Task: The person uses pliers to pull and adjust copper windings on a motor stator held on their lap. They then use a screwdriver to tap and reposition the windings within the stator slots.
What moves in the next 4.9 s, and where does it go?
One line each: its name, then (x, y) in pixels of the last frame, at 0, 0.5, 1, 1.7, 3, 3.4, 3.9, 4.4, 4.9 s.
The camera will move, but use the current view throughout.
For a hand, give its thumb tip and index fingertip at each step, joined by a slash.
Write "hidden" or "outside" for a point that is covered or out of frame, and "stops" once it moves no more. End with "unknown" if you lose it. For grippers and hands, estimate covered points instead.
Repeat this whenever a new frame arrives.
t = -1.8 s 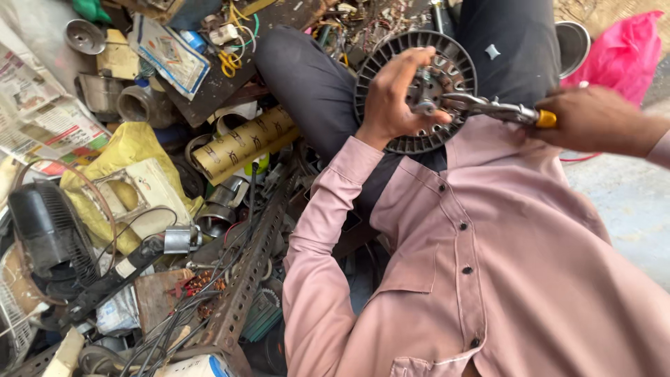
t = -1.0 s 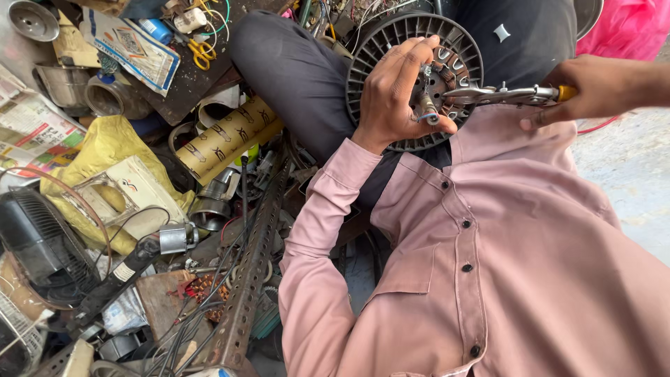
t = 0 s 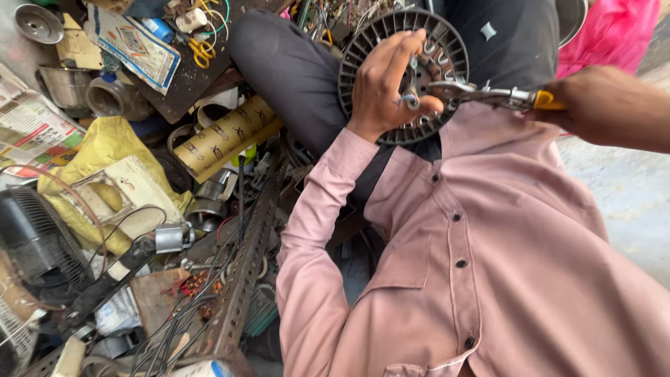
motor stator with copper windings: (419, 78) (419, 76) (418, 72) (413, 81) (409, 90) (411, 89) (417, 86) (414, 85) (423, 84)
black ribbed round housing: (404, 76) (402, 76) (408, 70) (401, 81) (394, 87) (398, 89) (402, 83) (403, 85) (410, 84)
yellow-handled locking pliers: (502, 96) (497, 93) (506, 89) (521, 90) (503, 89) (514, 86) (507, 98) (507, 99) (518, 92)
left hand: (445, 110)/(421, 33) (443, 116)/(417, 33) (439, 107)/(423, 27) (432, 109)/(411, 27) (429, 128)/(418, 43) (433, 127)/(422, 42) (436, 122)/(425, 40) (435, 115)/(424, 38) (449, 109)/(417, 31)
right hand: (536, 120)/(555, 105) (527, 119)/(527, 111) (519, 120)/(529, 120) (551, 121)/(579, 103) (536, 110)/(554, 86) (559, 114)/(551, 99) (526, 132)/(549, 117) (529, 129)/(551, 116) (547, 124)/(563, 103)

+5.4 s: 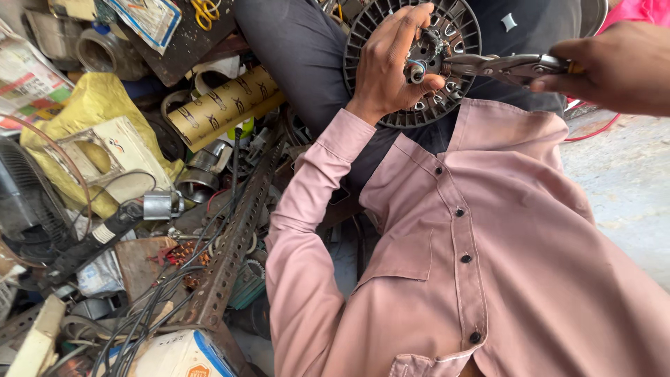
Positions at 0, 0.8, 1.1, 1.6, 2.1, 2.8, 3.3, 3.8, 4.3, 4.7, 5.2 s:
motor stator with copper windings: (424, 59) (417, 61) (415, 66) (414, 65) (414, 63) (414, 68) (411, 67) (417, 68) (417, 67) (412, 64) (408, 72)
black ribbed round housing: (412, 59) (403, 59) (402, 63) (401, 59) (400, 60) (399, 64) (397, 64) (402, 62) (404, 65) (399, 64) (394, 70)
yellow-handled locking pliers: (517, 67) (487, 87) (508, 89) (511, 89) (506, 87) (503, 88) (502, 88) (494, 89) (515, 83) (514, 74) (504, 66)
left hand: (447, 87)/(429, 5) (438, 100)/(429, 16) (439, 106)/(429, 22) (441, 105)/(427, 22) (443, 99)/(427, 17) (443, 95)/(425, 16) (442, 95)/(424, 23) (451, 104)/(432, 20) (442, 91)/(412, 7) (437, 95)/(409, 17) (437, 108)/(419, 30)
right hand: (544, 94)/(572, 79) (509, 105)/(535, 82) (538, 121)/(532, 101) (557, 126)/(547, 100) (530, 130)/(526, 94) (525, 130)/(521, 97) (507, 134)/(524, 104) (502, 118)/(532, 106) (524, 117)/(539, 103) (534, 107)/(565, 91) (536, 90)/(578, 71)

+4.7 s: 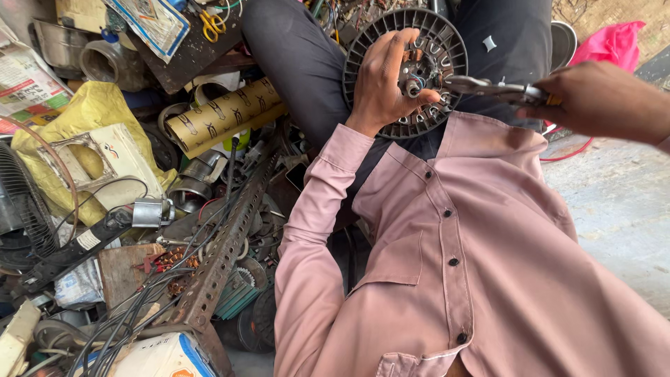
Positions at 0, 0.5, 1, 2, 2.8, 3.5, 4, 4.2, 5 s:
motor stator with copper windings: (417, 74) (413, 81) (407, 86) (417, 83) (416, 79) (424, 75) (417, 75) (406, 76) (407, 79)
black ribbed round housing: (405, 73) (401, 79) (396, 83) (404, 79) (405, 74) (414, 71) (407, 70) (395, 71) (394, 73)
yellow-handled locking pliers: (505, 92) (495, 86) (487, 108) (507, 108) (505, 105) (512, 93) (502, 82) (493, 91) (514, 102)
left hand: (439, 101)/(414, 34) (439, 112)/(423, 46) (432, 109)/(421, 44) (439, 123)/(432, 40) (431, 114)/(429, 38) (435, 104)/(430, 31) (431, 106)/(427, 33) (428, 110)/(421, 35) (428, 123)/(426, 42)
right hand: (523, 121)/(549, 109) (524, 106)/(560, 91) (500, 133)/(526, 127) (524, 136)/(530, 124) (519, 131)/(539, 118) (534, 125)/(548, 106) (530, 97)/(548, 85) (511, 108)/(539, 98) (544, 130)/(533, 100)

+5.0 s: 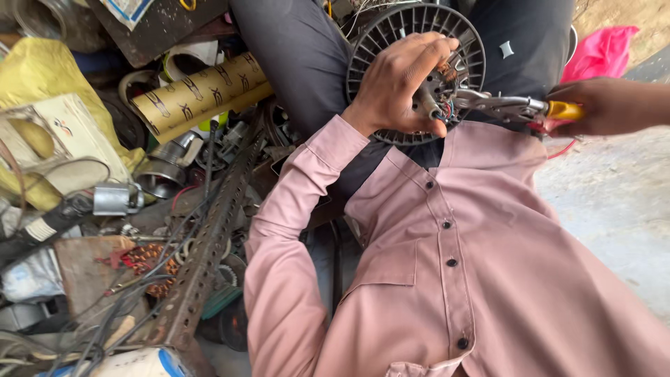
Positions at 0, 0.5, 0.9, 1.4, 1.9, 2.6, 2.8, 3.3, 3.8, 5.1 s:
motor stator with copper windings: (429, 82) (434, 81) (439, 83) (434, 83) (433, 83) (420, 87) (421, 88) (428, 90) (429, 90) (439, 95)
yellow-handled locking pliers: (515, 107) (508, 111) (503, 105) (513, 108) (516, 92) (499, 109) (495, 106) (509, 112) (501, 120) (491, 118)
left hand: (449, 133)/(451, 42) (461, 131)/(455, 43) (460, 128)/(456, 47) (460, 119)/(447, 32) (451, 117)/(440, 34) (449, 128)/(440, 53) (453, 127)/(441, 44) (448, 133)/(445, 44) (455, 140)/(452, 47) (454, 134)/(455, 46)
right hand: (543, 138)/(533, 106) (519, 142)/(536, 136) (516, 125)/(542, 109) (532, 143)/(547, 123) (540, 127)/(565, 113) (512, 121)/(544, 115) (510, 127)/(541, 123) (545, 145)/(531, 130) (510, 146)/(536, 142) (500, 144)/(501, 135)

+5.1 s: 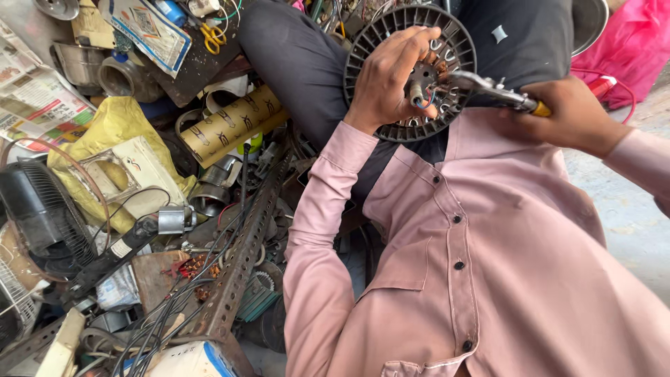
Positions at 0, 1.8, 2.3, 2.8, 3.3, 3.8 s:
motor stator with copper windings: (423, 79) (410, 77) (409, 104) (438, 111) (411, 115) (415, 111)
black ribbed round housing: (410, 72) (426, 69) (425, 85) (425, 85) (425, 85) (416, 97)
left hand: (441, 114)/(434, 28) (459, 121)/(425, 68) (342, 124)/(392, 120) (315, 158)/(355, 144) (360, 61)/(361, 47) (391, 74)/(381, 47)
right hand: (514, 120)/(516, 110) outside (509, 89)/(515, 39) (456, 155)/(441, 33) (424, 152)/(379, 105) outside

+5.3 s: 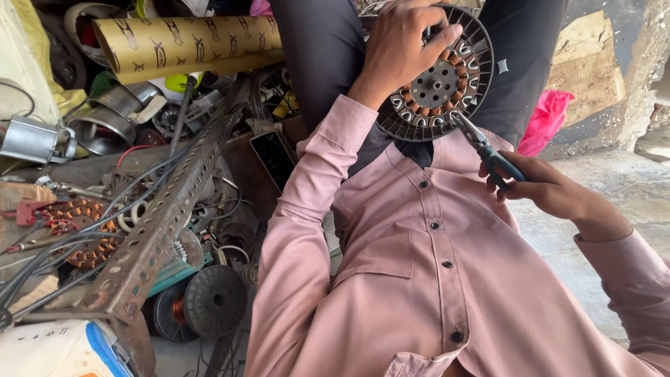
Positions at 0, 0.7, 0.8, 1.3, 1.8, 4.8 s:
blue-handled needle-nose pliers: (486, 151) (492, 138) (482, 131) (466, 122) (462, 123) (464, 110)
left hand: (461, 27)/(436, 33) (458, 25)/(436, 34) (457, 25)/(434, 35) (443, 19)/(422, 34) (446, 21)/(425, 34) unknown
right hand: (508, 193)/(485, 174) (512, 179)/(495, 165) (502, 170)/(492, 156) (470, 160)/(476, 136) (469, 167)/(469, 128) (465, 154)/(461, 135)

